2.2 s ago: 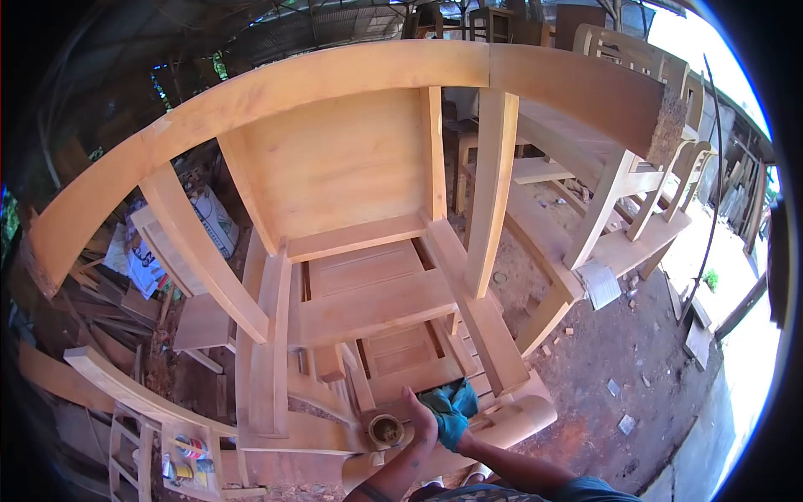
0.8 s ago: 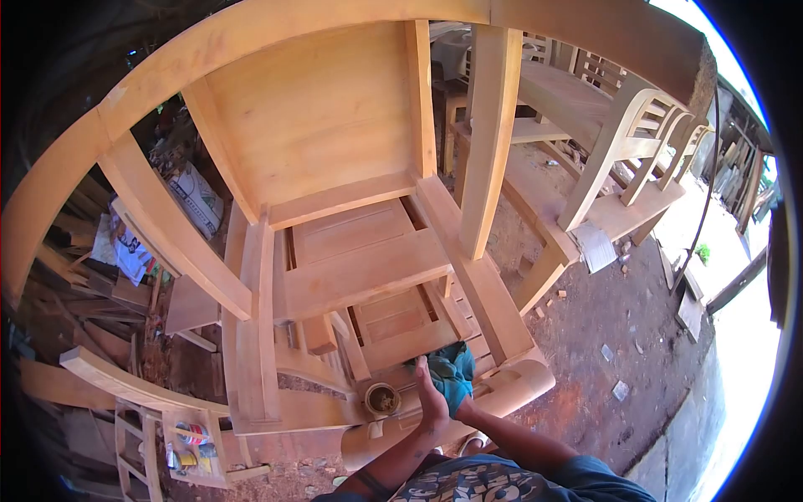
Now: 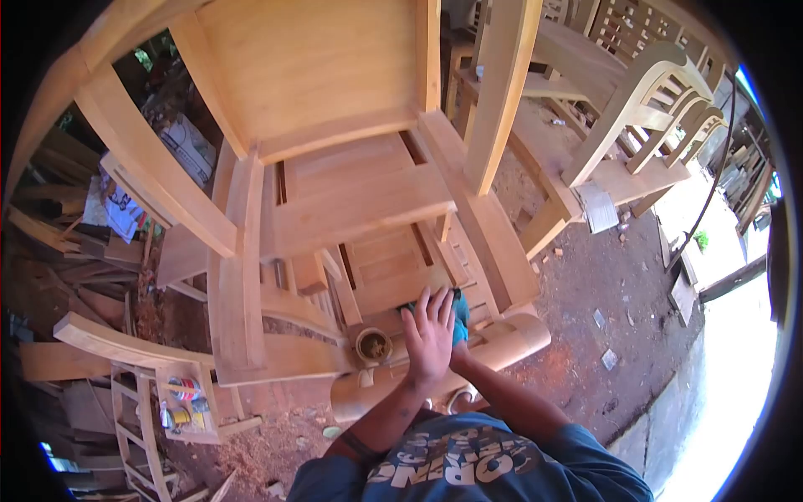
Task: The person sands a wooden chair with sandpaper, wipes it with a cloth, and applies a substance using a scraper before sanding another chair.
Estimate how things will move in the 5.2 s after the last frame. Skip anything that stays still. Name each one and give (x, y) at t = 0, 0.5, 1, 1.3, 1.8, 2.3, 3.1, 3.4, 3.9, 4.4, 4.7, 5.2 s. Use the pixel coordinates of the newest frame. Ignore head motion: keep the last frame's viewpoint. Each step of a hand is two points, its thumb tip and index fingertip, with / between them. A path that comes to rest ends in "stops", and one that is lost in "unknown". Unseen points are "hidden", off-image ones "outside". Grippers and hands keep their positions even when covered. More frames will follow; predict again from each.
teal cloth: (457, 316) (437, 330) (445, 342) (442, 350) (442, 350) (442, 350) hidden hidden hidden hidden hidden hidden
dark gray sandpaper piece: (198, 405) (198, 405) (198, 405) (198, 405) (198, 405) (198, 405) (198, 405) (198, 405) (198, 405) (198, 405) (206, 406) (180, 422)
left hand: (404, 314)/(432, 288) (379, 300)/(401, 282) (400, 410)/(408, 398) (362, 500)/(374, 501) outside (227, 466)/(232, 467) (218, 430)/(224, 435) (204, 396)/(209, 401) (200, 396)/(208, 399) (204, 409)/(216, 416) (209, 405)/(221, 409) (187, 422)/(192, 425)
right hand: (423, 332)/(422, 312) (419, 339)/(417, 322) (443, 364)/(433, 353) (508, 401)/(505, 394) (447, 376)/(445, 380) (331, 423)/(331, 426) (286, 337)/(286, 339) (259, 263)/(260, 263) (229, 268)/(231, 269) (190, 253)/(193, 253) (191, 256)/(194, 257) (185, 265)/(190, 265)

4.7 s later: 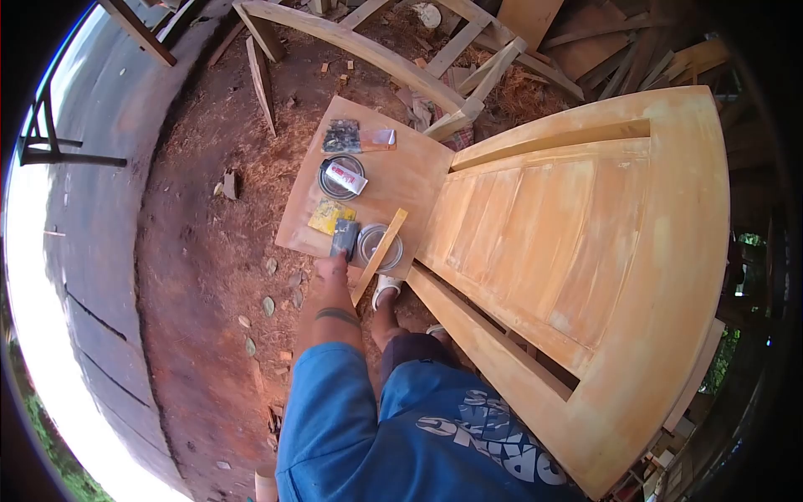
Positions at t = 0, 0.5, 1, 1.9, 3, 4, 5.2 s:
dark gray sandpaper piece: (344, 238) (297, 304) (524, 433) (630, 443) (641, 439) (602, 424) (507, 481)
left hand: (342, 248)/(330, 259) (295, 314)/(290, 314) (505, 438)/(498, 436) (634, 439)/(634, 435) (638, 441)/(638, 438) (607, 413)/(607, 415) (520, 489)/(511, 490)
right hand: (502, 418)/(497, 422) (513, 383)/(507, 385) (553, 401)/(555, 392) (633, 441)/(639, 441) (642, 435)/(649, 431) (614, 428)/(610, 421) (370, 482)/(363, 469)

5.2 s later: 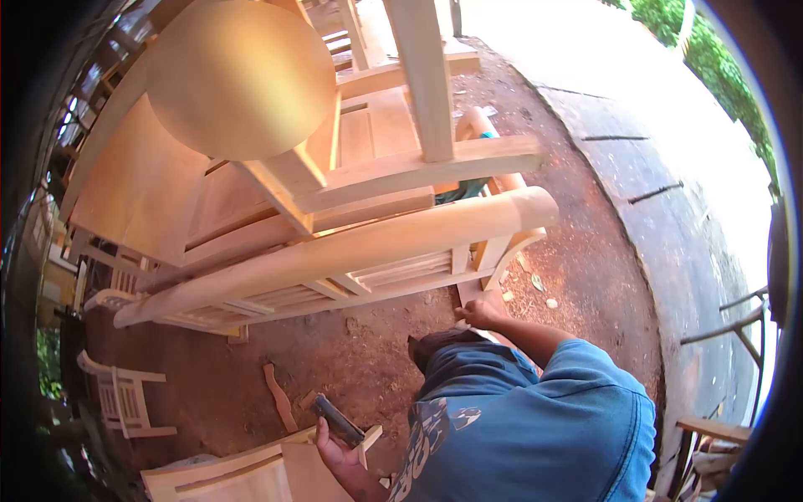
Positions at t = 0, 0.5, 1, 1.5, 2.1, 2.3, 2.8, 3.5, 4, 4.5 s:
teal cloth: (464, 190) (464, 190) (446, 193) (456, 205) (469, 205) (475, 200) (480, 193) (484, 190) (476, 183) (498, 188)
dark gray sandpaper piece: (339, 420) (451, 341) (513, 262) (557, 192) (538, 186) (541, 192) (548, 195) (540, 184) (535, 176) (543, 257)
left hand: (315, 422)/(323, 412) (441, 334)/(441, 331) (575, 252)/(568, 252) (556, 190)/(552, 194) (547, 201)/(542, 195) (544, 195)/(540, 195) (541, 191)/(541, 193) (536, 180)/(532, 181) (545, 187)/(541, 189) (544, 267)/(539, 265)
right hand: (457, 313)/(467, 321) (555, 198)/(554, 207) (507, 150)/(512, 140) (528, 182)/(528, 186) (542, 177)/(533, 182) (545, 173)/(537, 179) (543, 166)/(537, 174) (544, 175)/(536, 183) (535, 179)/(531, 187) (555, 201)/(557, 200)

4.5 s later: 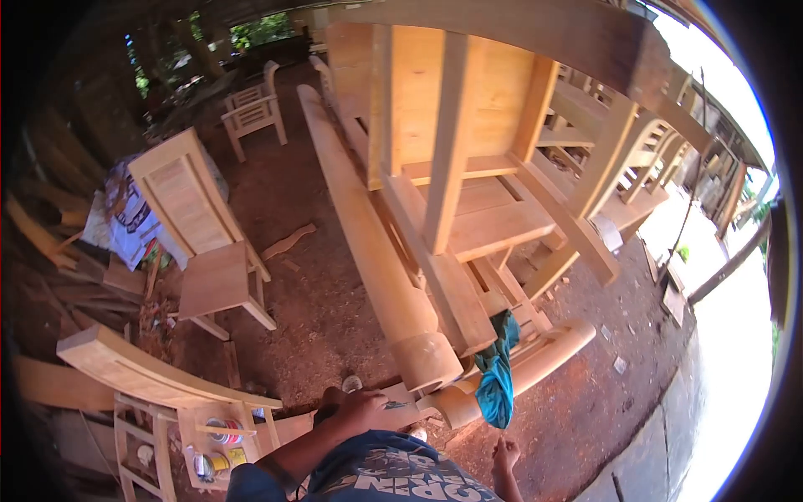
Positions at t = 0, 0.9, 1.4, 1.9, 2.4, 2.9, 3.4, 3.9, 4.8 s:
dark gray sandpaper piece: (395, 407) (241, 271) (200, 239) (170, 234) (162, 211) (179, 192) (167, 218) (166, 205) (166, 205)
left hand: (383, 407)/(386, 402) (241, 268)/(246, 263) (189, 232)/(196, 232) (165, 230)/(171, 230) (159, 208)/(164, 209) (184, 191)/(185, 195) (168, 214)/(168, 216) (171, 206)/(161, 207) (170, 203)/(161, 203)
right hand: (497, 439)/(499, 442) (314, 311)/(319, 305) (209, 236)/(209, 236) (178, 228)/(179, 227) (166, 203)/(166, 204) (182, 179)/(179, 180) (151, 157)/(144, 153) (152, 158)/(146, 157) (157, 152)/(151, 152)

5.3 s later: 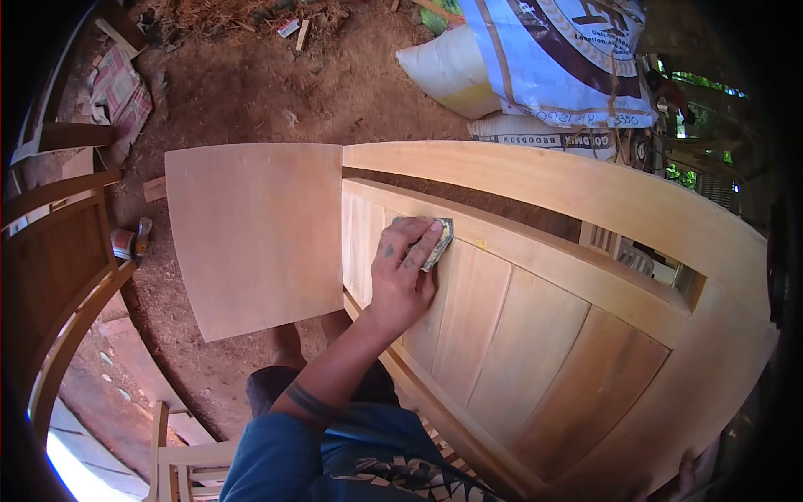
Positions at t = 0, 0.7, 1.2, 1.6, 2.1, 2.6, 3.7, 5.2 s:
dark gray sandpaper piece: (434, 243) (477, 282) (469, 276) (450, 250) (462, 265) (476, 280) (461, 261) (442, 258)
left hand: (441, 273)/(463, 236) (460, 296)/(491, 259) (460, 284)/(487, 252) (450, 277)/(476, 241) (458, 282)/(486, 244) (465, 284)/(498, 255) (450, 272)/(478, 237) (443, 282)/(470, 241)
right hand: (659, 476)/(688, 447) (651, 476)/(686, 453) (639, 490)/(683, 459) (640, 494)/(683, 462) (657, 486)/(687, 455) (649, 489)/(686, 454) (645, 489)/(685, 457) (652, 485)/(683, 459)

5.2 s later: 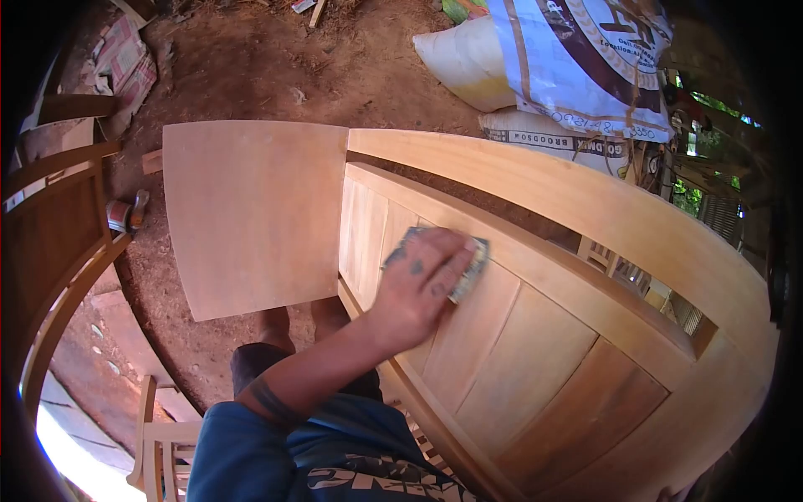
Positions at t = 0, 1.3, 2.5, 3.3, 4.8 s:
left hand: (445, 287)/(480, 249) (438, 275)/(463, 233) (445, 291)/(475, 246) (446, 294)/(482, 252) (431, 282)/(458, 235)

